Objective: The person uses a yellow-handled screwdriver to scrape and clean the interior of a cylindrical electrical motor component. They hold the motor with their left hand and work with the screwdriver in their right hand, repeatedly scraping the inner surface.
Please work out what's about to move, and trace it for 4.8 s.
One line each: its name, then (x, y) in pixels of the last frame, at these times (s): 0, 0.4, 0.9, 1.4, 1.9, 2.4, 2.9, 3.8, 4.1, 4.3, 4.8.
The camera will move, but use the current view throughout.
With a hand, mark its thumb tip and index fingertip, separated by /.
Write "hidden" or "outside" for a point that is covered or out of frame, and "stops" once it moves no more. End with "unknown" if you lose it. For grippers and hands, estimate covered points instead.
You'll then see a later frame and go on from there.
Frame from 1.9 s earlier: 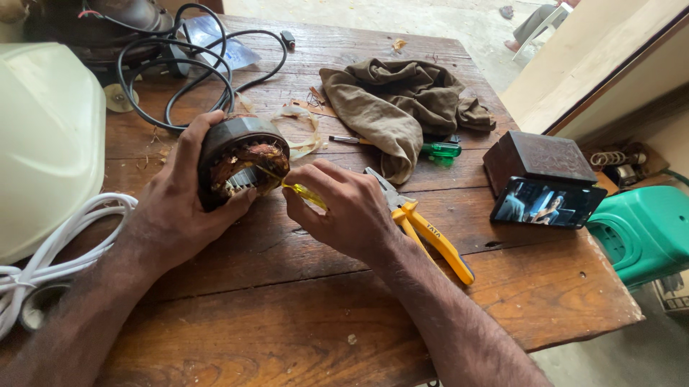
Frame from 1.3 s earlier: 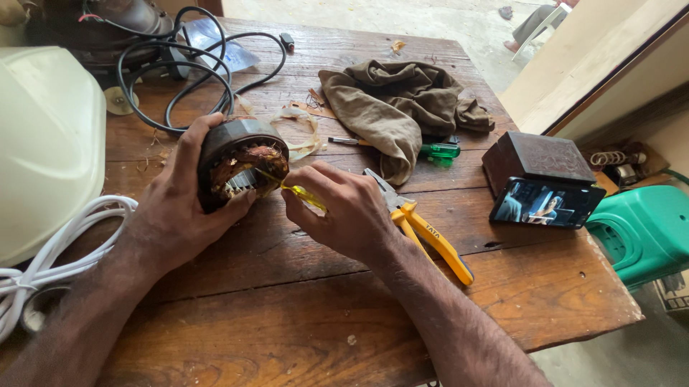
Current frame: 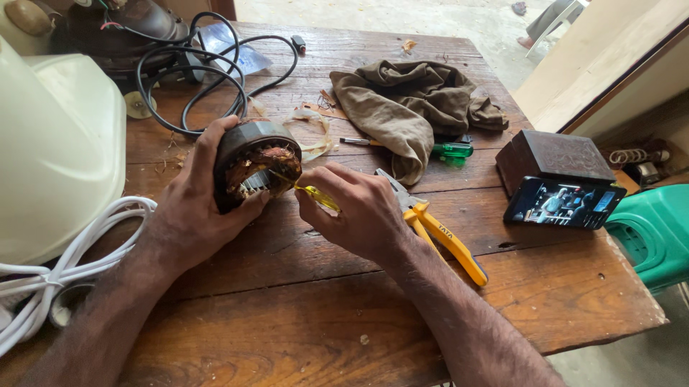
cylindrical motor stator with copper windings: (258, 164) (257, 164) (259, 165) (259, 165) (258, 165) (256, 164) (250, 159) (248, 156) stops
yellow-handled screwdriver: (309, 191) (308, 191) (310, 191) (310, 191) (309, 191) (307, 191) (295, 196) (291, 207) stops
left hand: (266, 197)/(232, 119) (266, 198)/(231, 119) (268, 197)/(234, 119) (269, 197)/(235, 117) (267, 198)/(235, 119) (265, 197)/(231, 120) (267, 198)/(223, 115) (263, 196)/(219, 115) (263, 197)/(215, 112) stops
right hand: (298, 196)/(303, 185) (299, 196)/(302, 184) (299, 196)/(304, 185) (298, 194)/(303, 183) (299, 195)/(302, 184) (296, 195)/(299, 181) (289, 202)/(280, 181) (288, 220)/(273, 203) (286, 223)/(275, 206) (284, 224)/(275, 206) (275, 224)/(265, 204)

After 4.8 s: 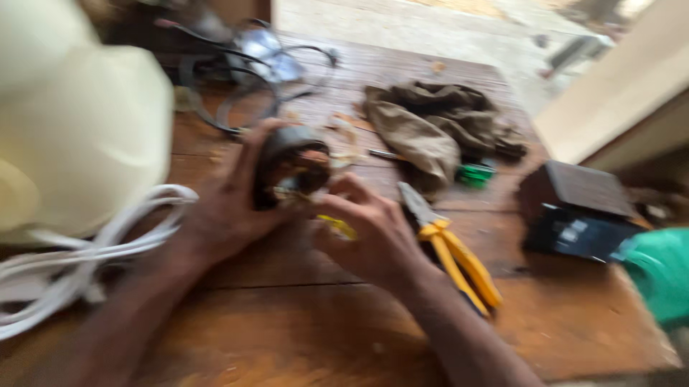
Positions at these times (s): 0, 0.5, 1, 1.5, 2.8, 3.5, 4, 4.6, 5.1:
cylindrical motor stator with copper windings: (293, 167) (298, 174) (296, 175) (294, 177) (286, 166) (283, 166) (281, 165) (281, 160) (280, 158)
yellow-handled screwdriver: (329, 220) (331, 221) (332, 225) (323, 220) (333, 207) (320, 226) (348, 205) (341, 187) (337, 188)
left hand: (304, 208)/(273, 122) (308, 212)/(281, 130) (304, 213)/(281, 135) (307, 214)/(285, 133) (296, 205)/(264, 122) (296, 209)/(263, 119) (294, 206)/(259, 117) (292, 196)/(259, 114) (291, 196)/(257, 113)
right hand: (315, 231)/(309, 211) (325, 227)/(323, 208) (328, 233)/(329, 216) (319, 226)/(323, 206) (315, 204)/(320, 203) (305, 225)/(311, 219) (325, 196)/(331, 195) (317, 192)/(322, 175) (316, 190)/(323, 172)

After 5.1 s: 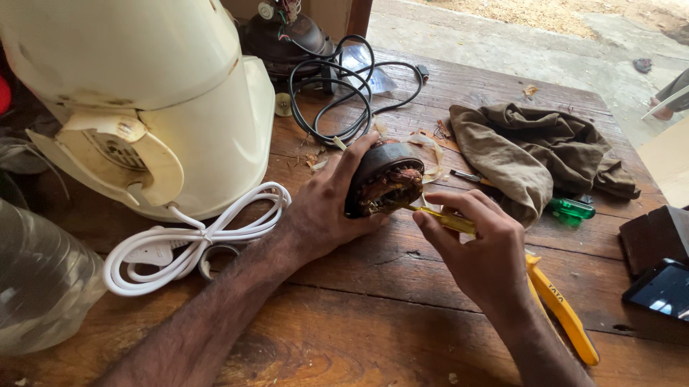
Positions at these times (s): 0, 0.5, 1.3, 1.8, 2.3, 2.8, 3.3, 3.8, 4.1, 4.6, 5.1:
cylindrical motor stator with copper windings: (385, 180) (386, 180) (385, 182) (387, 186) (388, 186) (387, 186) (388, 187) (387, 189) stops
yellow-handled screwdriver: (442, 218) (432, 226) (430, 231) (432, 235) (433, 237) (450, 228) (448, 228) (450, 231) (447, 233) (454, 237) (455, 239)
left hand: (388, 219)/(372, 134) (390, 220)/(372, 133) (389, 234)/(388, 185) (391, 241)/(389, 190) (388, 237)/(377, 188) (390, 236)/(383, 190) (391, 238)/(388, 187) (388, 237)/(380, 190) (385, 238)/(380, 193) (392, 252)/(380, 197) (396, 248)/(379, 205)
right hand: (420, 217)/(428, 199) (412, 227)/(422, 208) (412, 230)/(421, 213) (413, 233)/(423, 219) (415, 236)/(424, 220) (432, 223)/(441, 210) (429, 224)/(439, 210) (429, 225)/(438, 212) (426, 229)/(435, 215) (437, 233)/(448, 223) (437, 236)/(448, 225)

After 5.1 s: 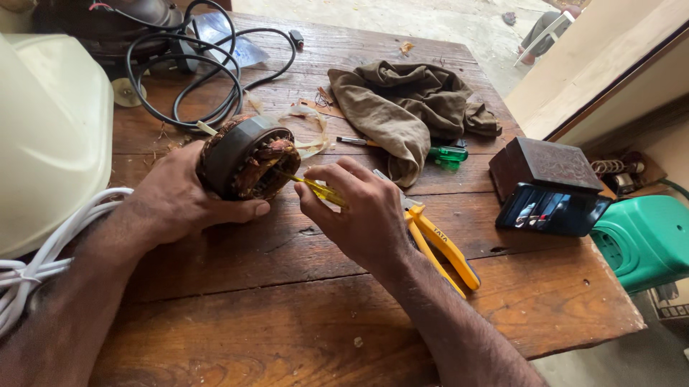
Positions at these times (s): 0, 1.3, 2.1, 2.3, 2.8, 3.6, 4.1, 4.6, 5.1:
cylindrical motor stator with copper windings: (250, 158) (253, 158) (257, 166) (250, 162) (251, 159) (248, 143) (244, 143) (245, 145) (245, 158)
yellow-handled screwdriver: (317, 188) (319, 187) (380, 153) (378, 153) (355, 183) (299, 190) (299, 189) (275, 189) (277, 195)
left hand: (268, 212)/(248, 173) (261, 211)/(245, 161) (230, 148)/(207, 121) (258, 199)/(233, 111) (262, 212)/(242, 112) (265, 189)/(220, 96) (261, 188)/(214, 94) (259, 187)/(214, 93) (262, 202)/(224, 107)
right hand: (298, 189)/(308, 175) (300, 185)/(307, 170) (363, 136)/(370, 131) (361, 136)/(372, 127) (334, 169)/(345, 164) (281, 190)/(285, 180) (277, 182)/(283, 175) (273, 200)/(267, 182) (282, 204)/(276, 187)

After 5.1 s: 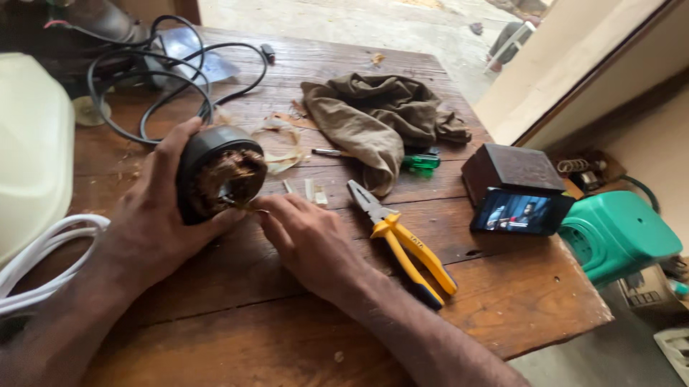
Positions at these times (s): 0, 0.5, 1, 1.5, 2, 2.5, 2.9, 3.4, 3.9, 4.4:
yellow-handled screwdriver: (256, 210) (255, 215) (248, 212) (264, 216) (266, 214) (272, 212) (273, 211) (269, 208) stops
left hand: (242, 218)/(198, 124) (241, 220)/(199, 125) (243, 223)/(201, 125) (241, 223)/(197, 125) (238, 211)/(195, 129) (232, 206)/(195, 129) (233, 210)/(197, 132) (220, 198)/(182, 126) (227, 212)/(186, 127) (225, 210)/(182, 127)
right hand: (262, 219)/(255, 202) (262, 229)/(252, 204) (270, 233)/(254, 215) (268, 226)/(255, 198) (270, 226)/(260, 201) (265, 226)/(270, 205) (267, 221)/(272, 205) (259, 217)/(265, 202) (253, 217)/(262, 201) (251, 213)/(257, 200)

